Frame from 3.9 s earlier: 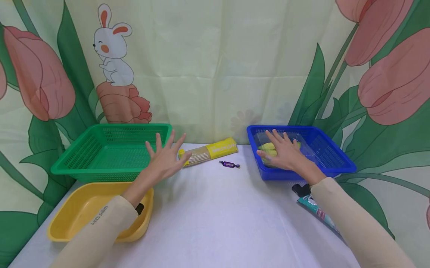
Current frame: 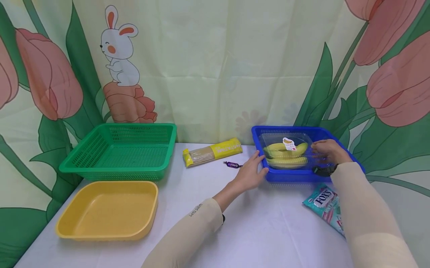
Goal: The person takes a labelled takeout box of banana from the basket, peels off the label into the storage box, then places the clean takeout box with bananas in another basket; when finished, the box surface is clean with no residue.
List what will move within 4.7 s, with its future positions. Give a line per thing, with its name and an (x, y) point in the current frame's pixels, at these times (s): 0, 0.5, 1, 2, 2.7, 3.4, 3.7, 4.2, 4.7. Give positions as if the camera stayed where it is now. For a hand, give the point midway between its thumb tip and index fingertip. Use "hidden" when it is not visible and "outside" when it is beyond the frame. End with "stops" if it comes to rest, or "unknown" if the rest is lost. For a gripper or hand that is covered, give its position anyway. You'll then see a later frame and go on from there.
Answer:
clear plastic box of bananas: hidden hidden (287, 138) (252, 138) (236, 146) (223, 168) (221, 177) (220, 185) (220, 185)
white banana sticker label: hidden hidden (291, 128) (255, 126) (238, 137) (225, 159) (221, 167) (221, 176) (221, 178)
left hand: (268, 162) (261, 155) (248, 139) (226, 123) (210, 134) (198, 158) (195, 167) (193, 174) (194, 177)

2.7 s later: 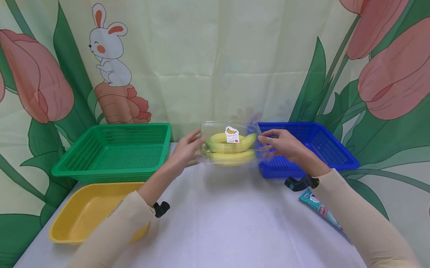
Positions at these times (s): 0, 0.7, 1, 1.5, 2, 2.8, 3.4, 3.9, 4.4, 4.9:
clear plastic box of bananas: (230, 144) (219, 167) (216, 176) (216, 183) stops
white banana sticker label: (232, 135) (220, 157) (216, 165) (216, 174) (216, 176) stops
left hand: (204, 133) (193, 157) (190, 167) (189, 173) (189, 177) (189, 176) (195, 177) (196, 178) stops
right hand: (262, 138) (250, 160) (247, 168) (246, 176) (246, 179) (247, 175) (234, 168) (222, 168) (215, 170) (216, 172)

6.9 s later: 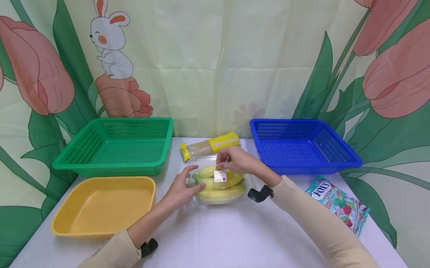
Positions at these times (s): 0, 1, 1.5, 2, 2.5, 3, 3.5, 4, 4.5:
right hand: (220, 168) (222, 170) (223, 171) (224, 172) (224, 173) (225, 174) (226, 175) stops

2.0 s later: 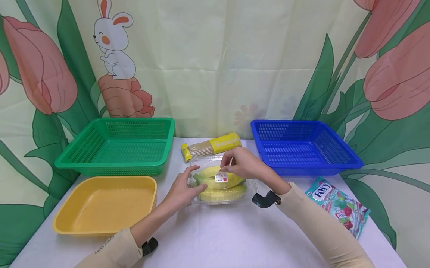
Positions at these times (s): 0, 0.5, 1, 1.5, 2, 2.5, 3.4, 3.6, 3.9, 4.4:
right hand: (224, 172) (225, 173) (226, 174) (227, 175) (228, 176) (229, 176) (233, 173) (234, 172) (234, 171) (231, 167)

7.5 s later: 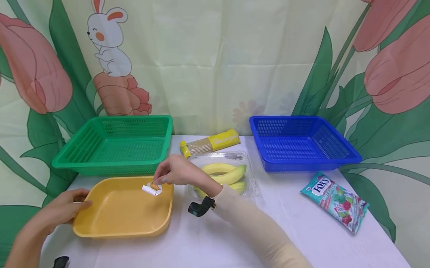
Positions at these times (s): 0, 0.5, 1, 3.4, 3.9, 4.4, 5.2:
white banana sticker label: (153, 188) (137, 197) (132, 200) hidden (119, 200) stops
yellow plastic tray: (124, 206) (126, 207) (125, 207) hidden (105, 204) stops
right hand: (157, 184) (141, 193) (134, 197) (248, 172) (259, 173) (255, 170) (252, 173)

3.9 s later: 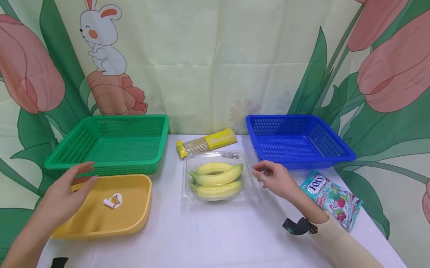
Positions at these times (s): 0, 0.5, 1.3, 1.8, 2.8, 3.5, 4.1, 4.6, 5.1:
clear plastic box of bananas: (217, 177) (217, 177) (216, 177) (217, 176) (213, 169) (197, 147) (173, 134) (147, 125) (129, 126)
left hand: (96, 171) (163, 171) (189, 175) (190, 176) (185, 172) (163, 146) (140, 133) (118, 127) (98, 127)
right hand: (255, 172) (252, 169) (249, 172) (249, 174) (249, 166) (235, 146) (209, 133) (190, 131) (173, 146)

